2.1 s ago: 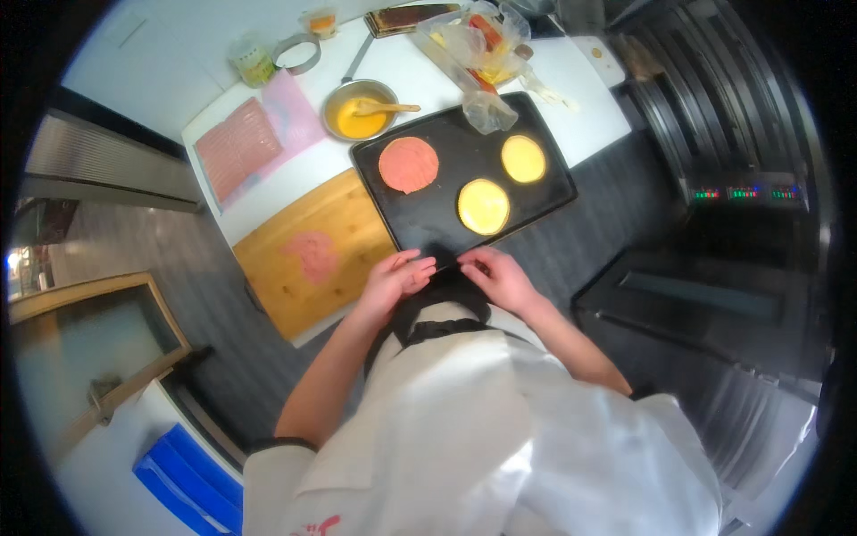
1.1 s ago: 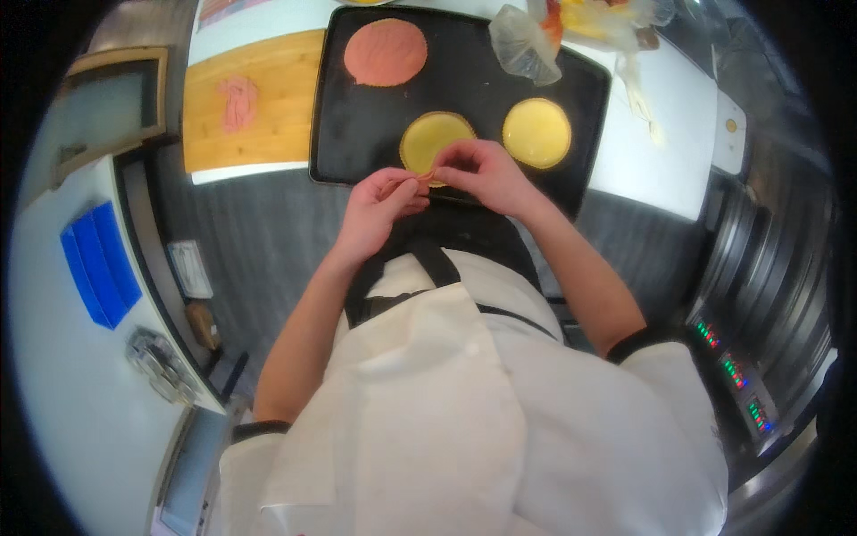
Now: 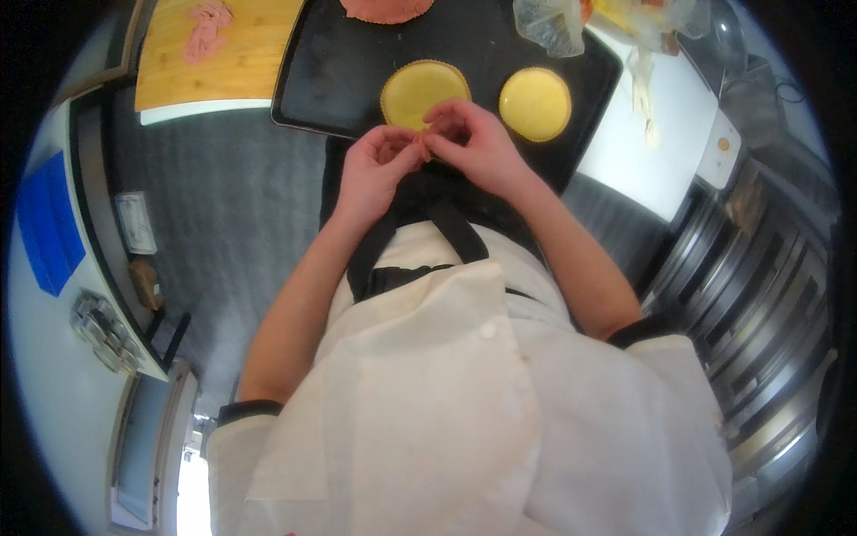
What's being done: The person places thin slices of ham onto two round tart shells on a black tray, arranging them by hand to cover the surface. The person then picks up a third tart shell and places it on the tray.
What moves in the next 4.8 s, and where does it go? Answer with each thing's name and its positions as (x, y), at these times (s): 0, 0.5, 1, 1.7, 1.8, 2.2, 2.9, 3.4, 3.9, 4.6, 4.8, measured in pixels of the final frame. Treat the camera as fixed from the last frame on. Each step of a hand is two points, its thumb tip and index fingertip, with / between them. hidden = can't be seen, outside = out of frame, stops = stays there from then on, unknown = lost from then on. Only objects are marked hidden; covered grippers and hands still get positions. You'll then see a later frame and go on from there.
small bunch of ham strips: (412, 139) (403, 150) (389, 168) (406, 162) (402, 165) (388, 172) (395, 173) (396, 175) (404, 158) stops
pink ham strip: hidden hidden hidden hidden hidden hidden hidden hidden (415, 147) (428, 132) (428, 131)
left hand: (417, 147)/(416, 135) (406, 154)/(403, 149) (391, 171)/(389, 170) (408, 163)/(410, 155) (406, 163)/(409, 156) (393, 168)/(397, 160) (382, 148)/(404, 148) (389, 149)/(409, 151) (406, 157)/(410, 153) (403, 167)/(404, 162) (401, 164)/(400, 166)
right hand: (432, 143)/(430, 124) (427, 149)/(426, 134) (416, 131)/(436, 121) (419, 159)/(420, 155) (427, 146)/(428, 144) (422, 138)/(426, 132) (407, 167)/(409, 153) (407, 171)/(405, 156) (426, 145)/(426, 142) (437, 128)/(441, 124) (437, 126)/(443, 122)

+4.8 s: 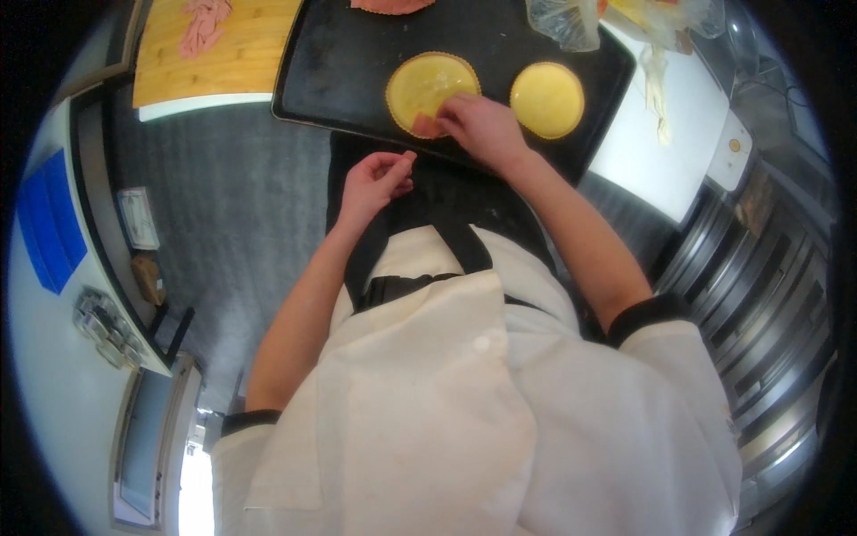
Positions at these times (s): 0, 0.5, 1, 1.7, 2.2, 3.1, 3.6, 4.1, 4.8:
small bunch of ham strips: (407, 157) (406, 156) (420, 164) (413, 164) (413, 150) (395, 143) (388, 164) (388, 162) (402, 156)
pink ham strip: (435, 126) (432, 126) (436, 127) (434, 127) (436, 146) (446, 122) (437, 125) (435, 126) hidden
left hand: (407, 160)/(406, 161) (408, 156)/(407, 162) (419, 164)/(423, 165) (412, 163)/(415, 167) (412, 151)/(418, 140) (400, 150)/(400, 140) (387, 167)/(389, 161) (389, 165)/(392, 160) (400, 159)/(402, 155)
right hand: (444, 121)/(450, 117) (438, 131)/(449, 129) (437, 162)/(445, 155) (443, 136)/(449, 131) (456, 139)/(448, 134) (464, 123)/(463, 113) (447, 120)/(451, 112) (447, 118)/(449, 112) (425, 133)/(431, 128)

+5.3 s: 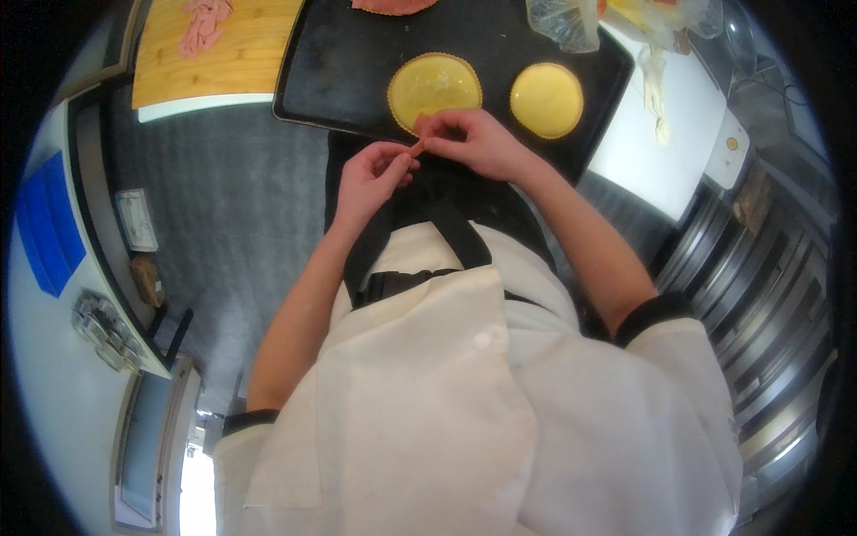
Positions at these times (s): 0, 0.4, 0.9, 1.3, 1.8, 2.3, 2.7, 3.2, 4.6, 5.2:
small bunch of ham strips: (407, 155) (392, 160) (388, 164) (384, 165) (387, 160) (391, 155) (402, 149) (399, 152) hidden hidden
pink ham strip: (418, 147) (437, 109) (430, 107) stops
pink ham strip: hidden hidden hidden hidden hidden hidden hidden hidden (401, 150) (420, 159)
left hand: (407, 157)/(409, 153) (394, 156)/(396, 150) (390, 160)/(393, 152) (385, 159)/(390, 152) (377, 154)/(389, 150) (366, 128)/(396, 123) (404, 151)/(402, 124) (386, 142)/(406, 125) (362, 133)/(392, 123) (410, 158)/(410, 155)
right hand: (428, 145)/(426, 145) (444, 107)/(442, 105) (437, 98)/(442, 96) (433, 104)/(437, 101) (435, 106)/(447, 105) (405, 157)/(405, 143) (418, 154)/(417, 139) (416, 146)/(416, 133) (411, 151)/(414, 140) (428, 163)/(427, 161)

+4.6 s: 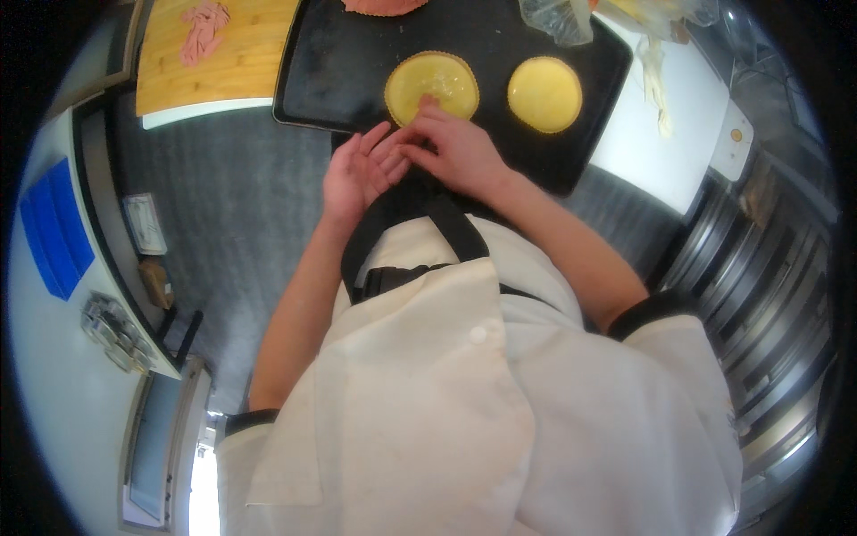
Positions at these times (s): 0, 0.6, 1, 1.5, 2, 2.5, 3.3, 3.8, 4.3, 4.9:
pink ham strip: (398, 149) (417, 157) (420, 151) (447, 119) (438, 109) stops
handful of ham strips: (201, 43) (201, 43) (201, 43) (201, 43) (201, 43) (201, 43) (201, 43) (206, 33) (156, 35) (127, 51)
left hand: (360, 133)/(391, 123) (408, 157)/(409, 153) (411, 156)/(414, 149) (402, 156)/(401, 151) (400, 159)/(399, 155) (352, 174)/(351, 168) (209, 67)/(197, 50) (215, 38)/(215, 26) (178, 44)/(178, 41) (156, 46)/(173, 33)
right hand: (409, 150)/(412, 138) (426, 161)/(425, 159) (427, 152)/(426, 150) (453, 115)/(459, 111) (451, 101)/(458, 94) (476, 97)/(493, 104) (449, 200)/(455, 199) (388, 235)/(393, 233) (362, 199)/(375, 194) (132, 48)/(150, 32)

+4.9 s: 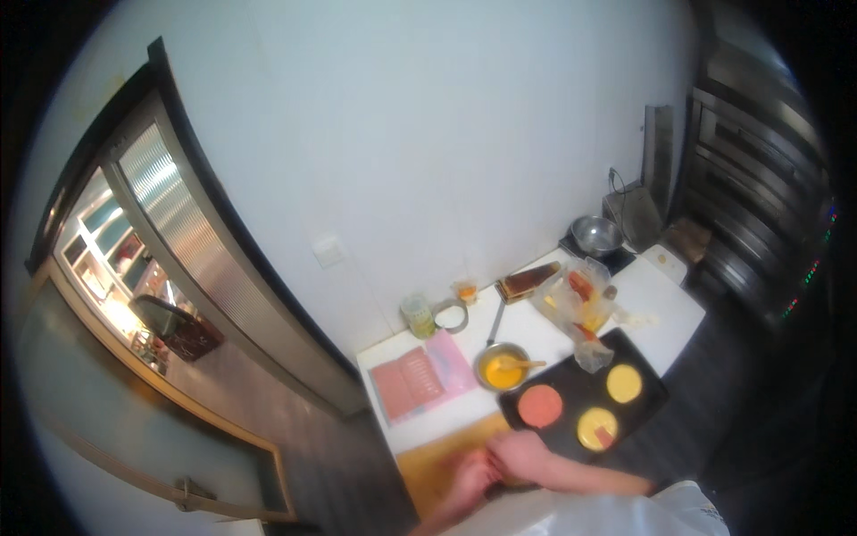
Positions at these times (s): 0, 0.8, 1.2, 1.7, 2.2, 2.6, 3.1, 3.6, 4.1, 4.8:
handful of ham strips: (482, 462) (556, 422) (602, 396) (633, 382) (628, 400) (614, 420) (593, 456) stops
long pink ham strip: hidden hidden hidden (621, 391) (624, 397) (607, 392) (593, 426) stops
left hand: (488, 462)/(498, 454) (538, 427)/(540, 427) (583, 411)/(583, 406) (613, 399)/(612, 395) (622, 409)/(618, 403) (596, 430)/(596, 429) (576, 463)/(574, 461) stops
right hand: (494, 457)/(497, 451) (560, 415)/(557, 415) (601, 392)/(593, 391) (630, 382)/(624, 378) (630, 382)/(625, 381) (611, 387)/(607, 385) (594, 420)/(588, 419) (589, 417)/(584, 415) (595, 424)/(589, 423) (590, 417)/(586, 414)

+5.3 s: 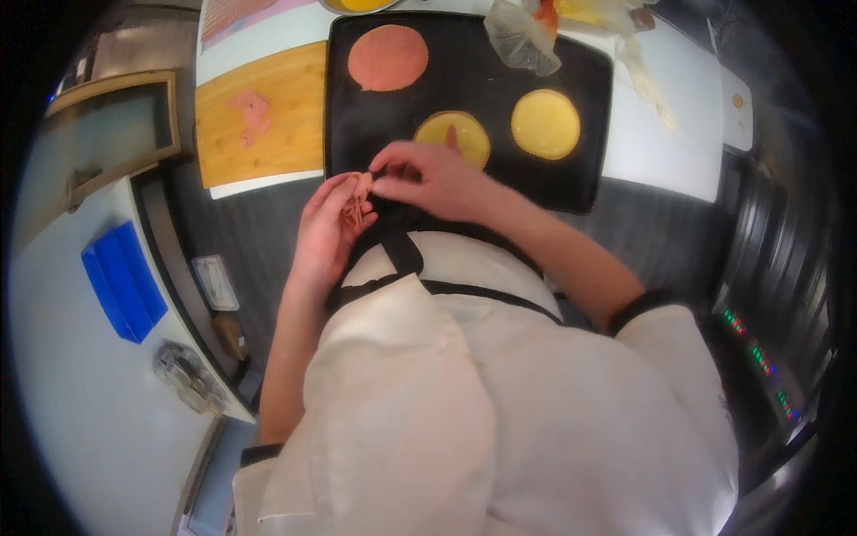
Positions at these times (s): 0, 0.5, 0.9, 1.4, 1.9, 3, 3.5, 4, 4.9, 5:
long pink ham strip: hidden (381, 180) (381, 188) (458, 158) (459, 136) (449, 141) stops
left hand: (348, 182)/(358, 176) (369, 181)/(377, 176) (367, 181)/(377, 174) (360, 184)/(366, 179) (357, 186)/(364, 179) (360, 176)/(367, 171) (357, 181)/(363, 176) (352, 190)/(356, 185) (375, 189)/(375, 188) (372, 190)/(372, 188)
right hand: (385, 182)/(394, 173) (393, 184)/(396, 180) (397, 188)/(396, 181) (468, 154)/(472, 151) (465, 131)/(467, 127) unknown

